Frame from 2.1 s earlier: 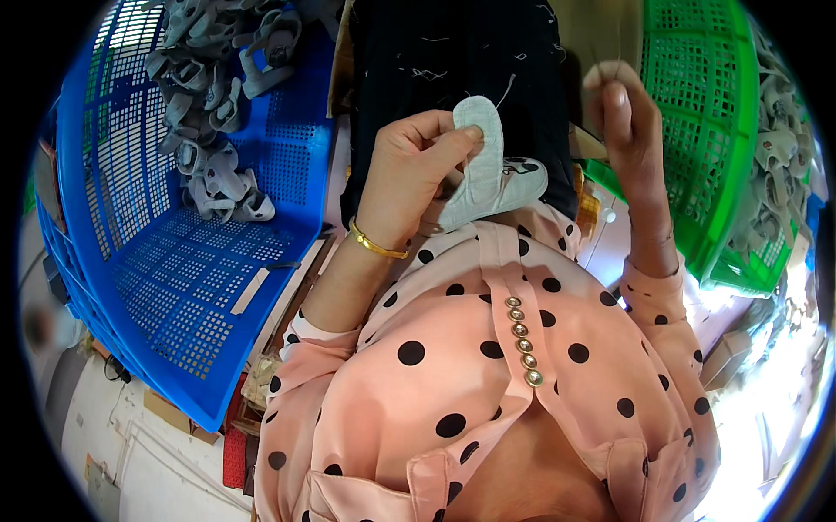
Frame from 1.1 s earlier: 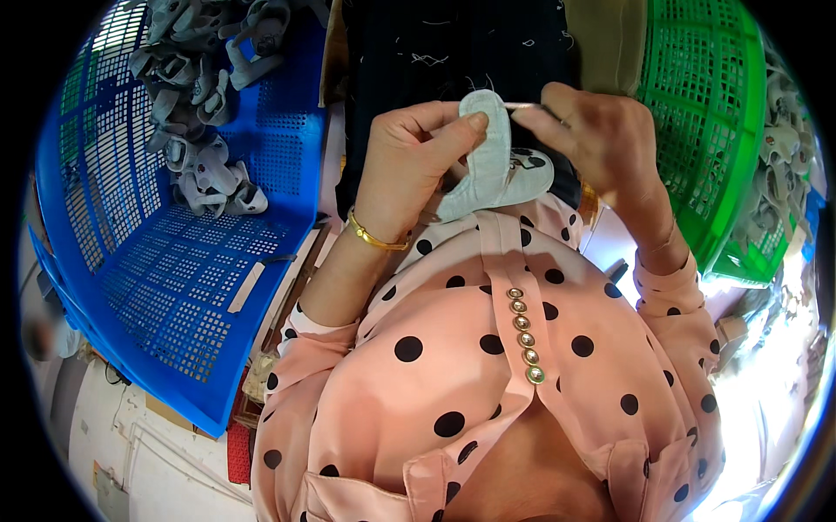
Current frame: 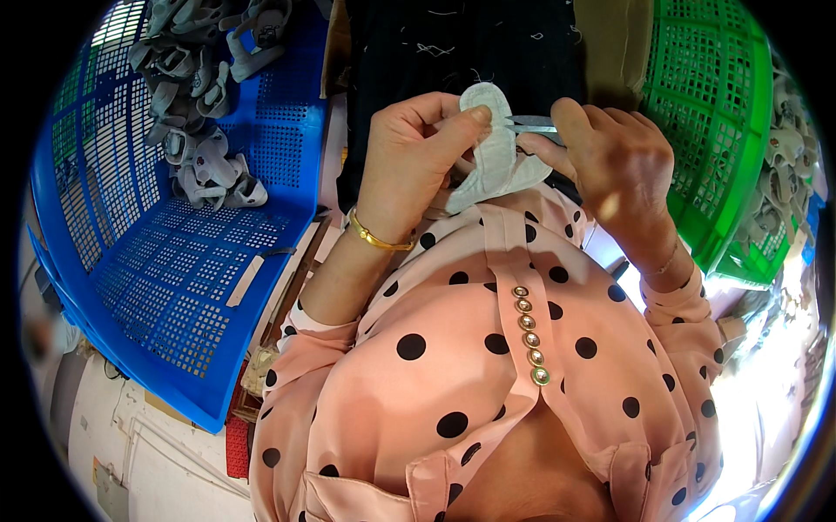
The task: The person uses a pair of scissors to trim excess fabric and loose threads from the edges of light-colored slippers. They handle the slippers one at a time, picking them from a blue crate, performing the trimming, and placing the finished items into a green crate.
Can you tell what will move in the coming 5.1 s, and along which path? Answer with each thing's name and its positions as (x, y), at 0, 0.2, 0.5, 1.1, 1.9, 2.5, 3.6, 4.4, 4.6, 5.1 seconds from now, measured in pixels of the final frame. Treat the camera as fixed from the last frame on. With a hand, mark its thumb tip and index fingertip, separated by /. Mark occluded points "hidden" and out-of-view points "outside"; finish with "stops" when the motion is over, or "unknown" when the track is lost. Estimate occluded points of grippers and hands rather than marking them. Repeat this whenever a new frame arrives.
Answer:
light gray baby slipper with tractor print: (495, 158) (494, 158) (493, 157) (491, 161) (492, 160) (493, 161) (519, 140) (472, 117) (470, 115) (470, 134)
small metal thread scissors: (538, 127) (541, 113) (539, 127) (531, 123) (584, 68) (513, 104) (577, 66) (483, 57) (478, 54) (522, 34)
left hand: (484, 116)/(487, 130) (483, 114)/(484, 130) (481, 112)/(477, 135) (477, 114)/(475, 136) (469, 102)/(474, 121) (476, 112)/(473, 132) (512, 123)/(501, 97) (438, 63)/(433, 58) (437, 66)/(433, 63) (438, 45)/(443, 24)
right hand: (524, 140)/(580, 142) (524, 130)/(582, 134) (525, 142)/(578, 138) (526, 143)/(568, 132) (553, 82)/(545, 88) (532, 93)/(531, 77) (550, 77)/(532, 81) (479, 75)/(530, 63) (472, 70)/(524, 61) (515, 39)/(523, 48)

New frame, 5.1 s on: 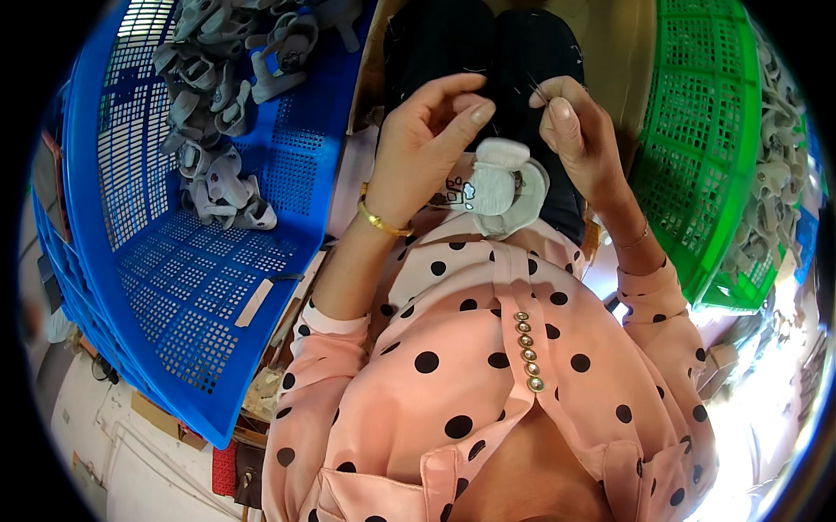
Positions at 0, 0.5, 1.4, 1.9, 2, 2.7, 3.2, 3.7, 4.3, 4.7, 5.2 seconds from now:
light gray baby slipper with tractor print: (494, 185) (498, 183) (499, 199) (500, 202) (501, 202) (504, 199) (497, 193) (499, 210) (492, 232) stops
small metal thread scissors: (543, 97) (574, 134) (540, 159) (540, 160) (539, 160) (551, 128) (566, 106) (524, 148) (544, 184) (519, 203) (518, 202)
left hand: (473, 104)/(476, 82) (498, 132)/(494, 132) (478, 145)/(492, 158) (481, 148)/(496, 163) (484, 149)/(496, 163) (479, 145)/(493, 161) (469, 127)/(482, 143) (491, 175)/(490, 176) (474, 194)/(486, 191) (472, 195)/(484, 196) (474, 195)/(485, 198)
right hand: (538, 104)/(542, 108) (549, 143)/(569, 139) (516, 171)/(553, 166) (523, 175)/(575, 176) (522, 176)/(574, 176) (531, 161)/(551, 155) (538, 126)/(556, 112) (503, 170)/(509, 172) (519, 211)/(552, 183) (510, 217)/(555, 209) (509, 214)/(555, 209)

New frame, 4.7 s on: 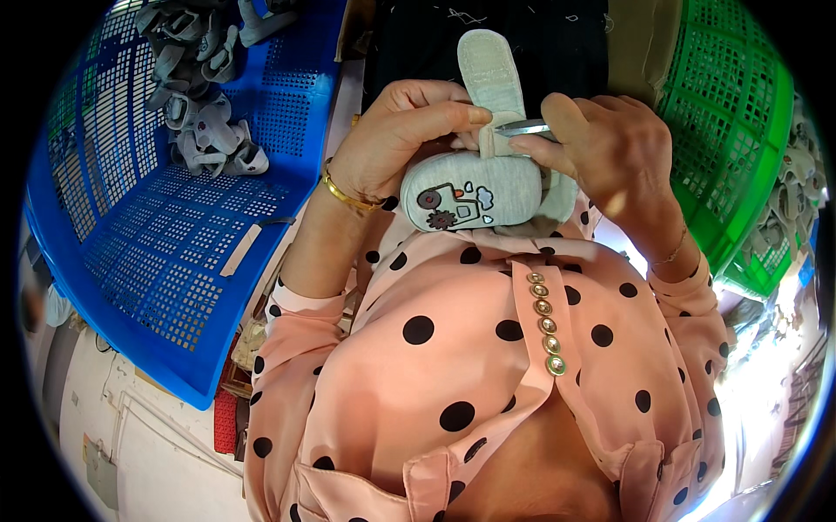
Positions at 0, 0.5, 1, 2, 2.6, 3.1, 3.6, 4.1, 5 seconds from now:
light gray baby slipper with tractor print: (494, 164) (493, 165) (494, 170) (504, 159) (512, 125) (543, 119) (537, 107) (527, 135) (531, 136)
small metal thread scissors: (530, 128) (530, 126) (527, 130) (550, 80) (580, 117) (583, 116) (578, 87) (582, 89) (584, 89)
left hand: (474, 114)/(488, 118) (475, 114)/(490, 119) (483, 119)/(492, 125) (419, 67)/(414, 63) (491, 86)/(487, 109) (512, 138)/(530, 124) (529, 136)/(505, 125) (528, 110)/(539, 87) (538, 96)/(540, 89)
right hand: (519, 144)/(574, 138) (519, 140)/(574, 137) (524, 145)/(565, 135) (518, 98)/(530, 116) (560, 131)/(576, 100) (570, 127)/(572, 108) (564, 103)/(578, 90) (582, 105)/(593, 110) (601, 104)/(622, 95)

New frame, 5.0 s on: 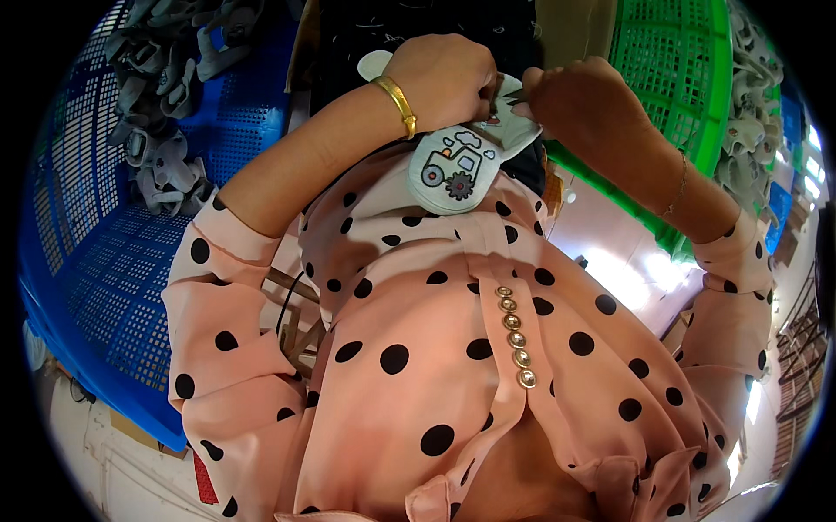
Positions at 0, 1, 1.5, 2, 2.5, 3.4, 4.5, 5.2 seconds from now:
small metal thread scissors: (519, 97) (505, 97) (545, 113) (521, 87) (519, 87) (524, 96) (523, 106) (521, 107)
left hand: (474, 108)/(476, 102) (474, 110)/(478, 101) (470, 99)/(470, 92) (465, 114)/(489, 98) (475, 123)/(484, 110) (481, 115)/(478, 106) (492, 112)/(487, 108) (491, 114)/(488, 108)
right hand: (536, 109)/(555, 96) (549, 110)/(547, 104) (517, 131)/(541, 118) (523, 105)/(525, 109) (519, 104)/(526, 109) (514, 107)/(529, 111) (565, 126)/(564, 119) (555, 116)/(560, 110)

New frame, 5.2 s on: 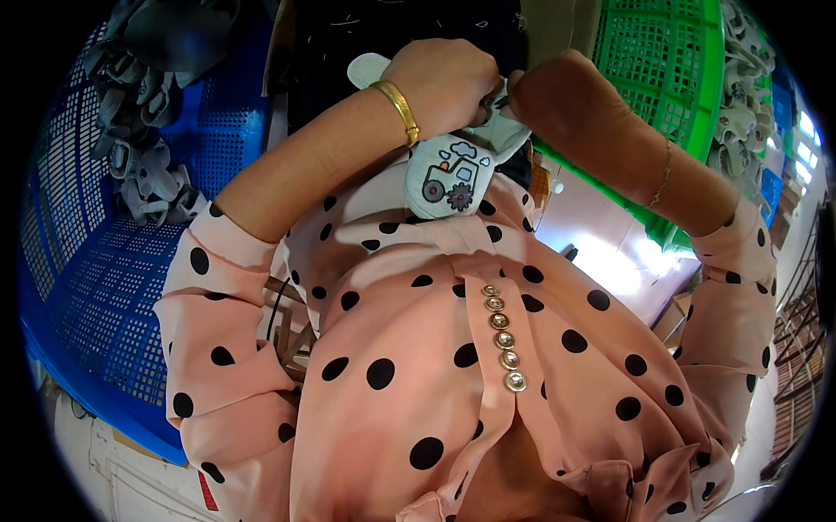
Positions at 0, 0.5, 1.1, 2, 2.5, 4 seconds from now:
light gray baby slipper with tractor print: (465, 151) (465, 150) (467, 99) (427, 209) (423, 212) (429, 205)
small metal thread scissors: (503, 100) (500, 101) (546, 114) (467, 131) (439, 142) (461, 126)
left hand: (472, 109)/(469, 103) (471, 109)/(462, 105) (363, 50)/(356, 29) (397, 163)/(405, 157) (384, 168)/(395, 158) (361, 126)/(361, 112)
right hand: (540, 109)/(545, 103) (537, 115)/(544, 107) (508, 109)/(525, 104) (443, 150)/(458, 121) (430, 159)/(482, 141) (437, 142)/(445, 142)

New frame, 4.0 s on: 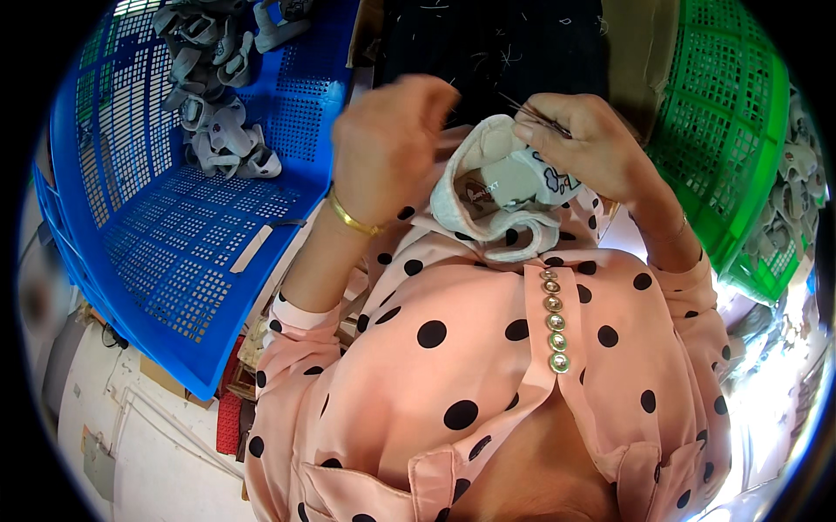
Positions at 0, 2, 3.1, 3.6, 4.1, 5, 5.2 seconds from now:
light gray baby slipper with tractor print: (503, 191) (493, 203) (493, 203) (497, 191) (515, 104) (520, 115) (519, 116)
small metal thread scissors: (541, 119) (526, 120) (507, 130) (535, 121) (557, 55) (546, 88) (536, 92)
left hand: (445, 106)/(446, 92) (468, 147)/(484, 146) (460, 139)/(475, 138) (473, 132)/(486, 130) (467, 88)/(479, 67) (511, 92)/(511, 85) (505, 95)/(506, 88)
right hand: (517, 131)/(525, 132) (497, 139)/(534, 122) (507, 147)/(560, 132) (512, 131)/(526, 116) (532, 68)/(543, 88) (567, 95)/(592, 94) (582, 100)/(581, 92)

